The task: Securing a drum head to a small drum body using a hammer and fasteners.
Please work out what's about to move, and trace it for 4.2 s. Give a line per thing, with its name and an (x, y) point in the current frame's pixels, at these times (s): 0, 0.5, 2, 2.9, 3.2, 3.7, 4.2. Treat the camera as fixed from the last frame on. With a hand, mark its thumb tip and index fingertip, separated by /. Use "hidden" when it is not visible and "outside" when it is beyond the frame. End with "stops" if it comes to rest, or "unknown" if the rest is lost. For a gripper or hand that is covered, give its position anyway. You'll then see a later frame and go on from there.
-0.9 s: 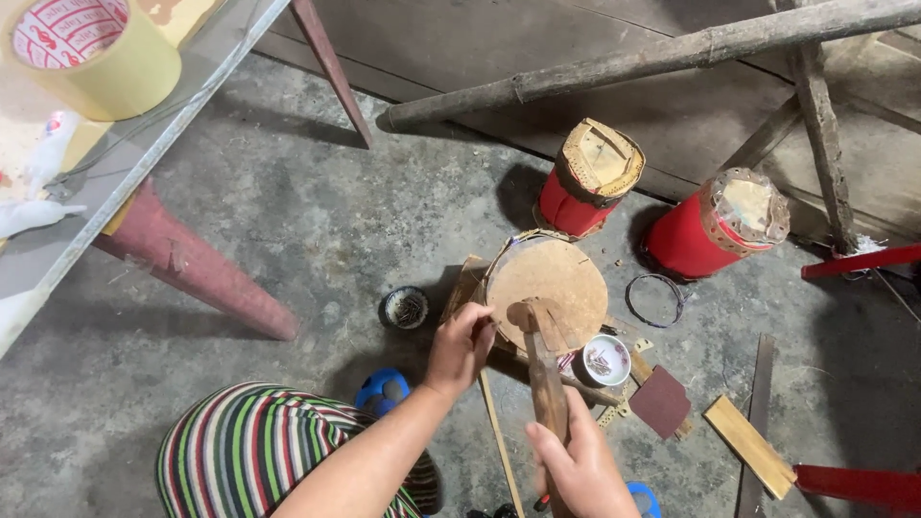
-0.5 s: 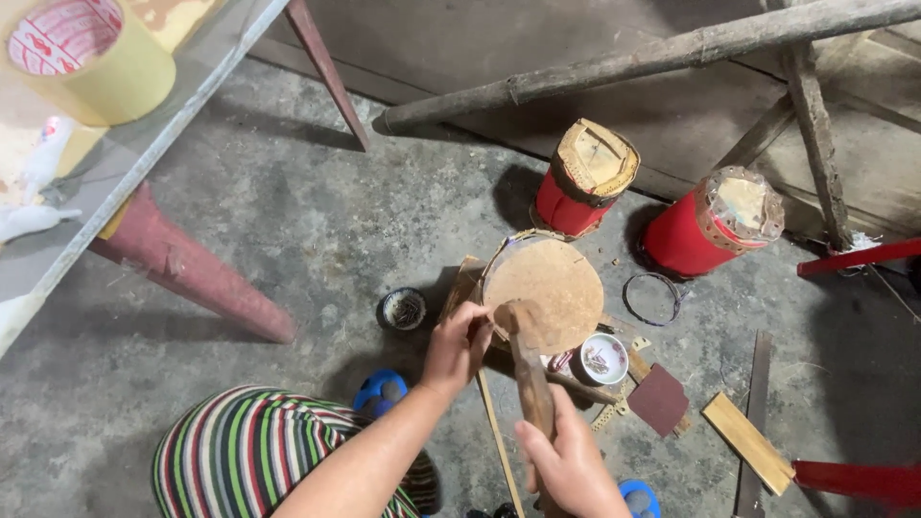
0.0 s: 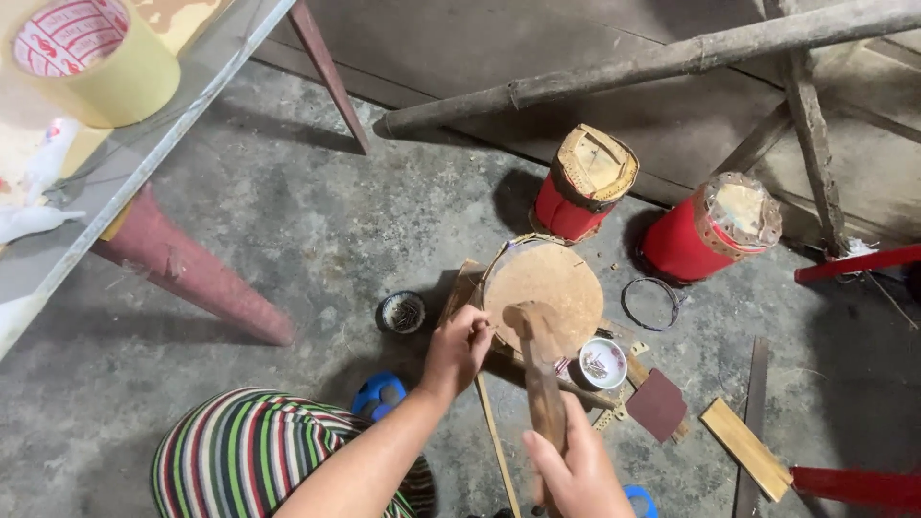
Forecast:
claw hammer with wooden handle: (544, 391) (553, 394) (539, 390) (537, 399) (547, 400) (532, 398) (572, 404)
left hand: (485, 329)/(490, 323) (488, 329)/(488, 324) (498, 332)/(493, 323) (491, 332)/(487, 341) (495, 329)/(491, 338) (495, 331)/(499, 333) (500, 343)/(490, 311)
right hand: (525, 429)/(527, 405) (534, 431)/(536, 400) (525, 421)/(528, 405) (519, 427)/(521, 404) (527, 433)/(527, 415) (517, 427)/(520, 399) (548, 437)/(549, 406)

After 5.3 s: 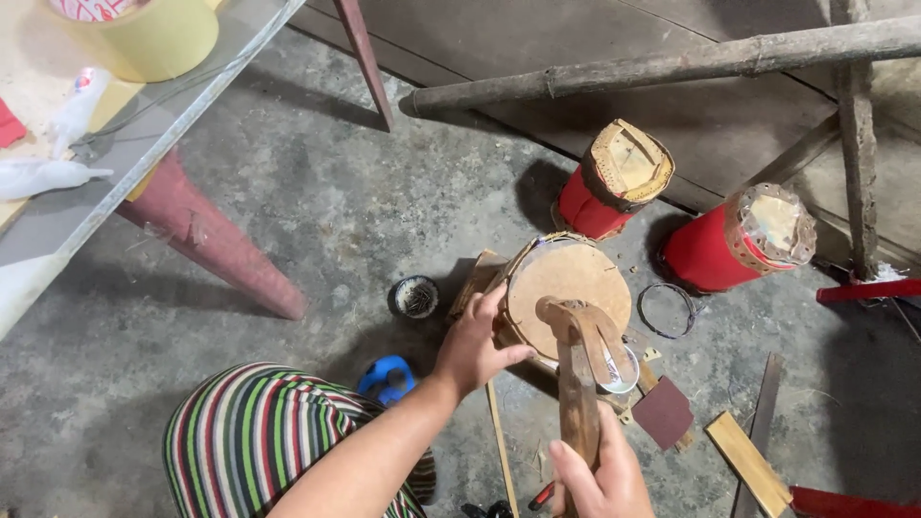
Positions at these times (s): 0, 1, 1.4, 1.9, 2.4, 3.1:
claw hammer with wooden handle: (578, 403) (633, 402) (637, 403) (656, 401) stops
round wooden drum head disc: (568, 299) (568, 299) (565, 299) (529, 248) (501, 235) (570, 243)
left hand: (528, 354)/(503, 286) (534, 357)/(502, 290) (500, 309)/(499, 310) (477, 277)/(476, 274) (471, 262)/(496, 270) (490, 272)/(487, 271)
right hand: (552, 432)/(552, 407) (613, 400)/(619, 403) (618, 401)/(620, 396) (639, 399)/(639, 389) (629, 402)/(636, 387) (632, 400)/(634, 403)

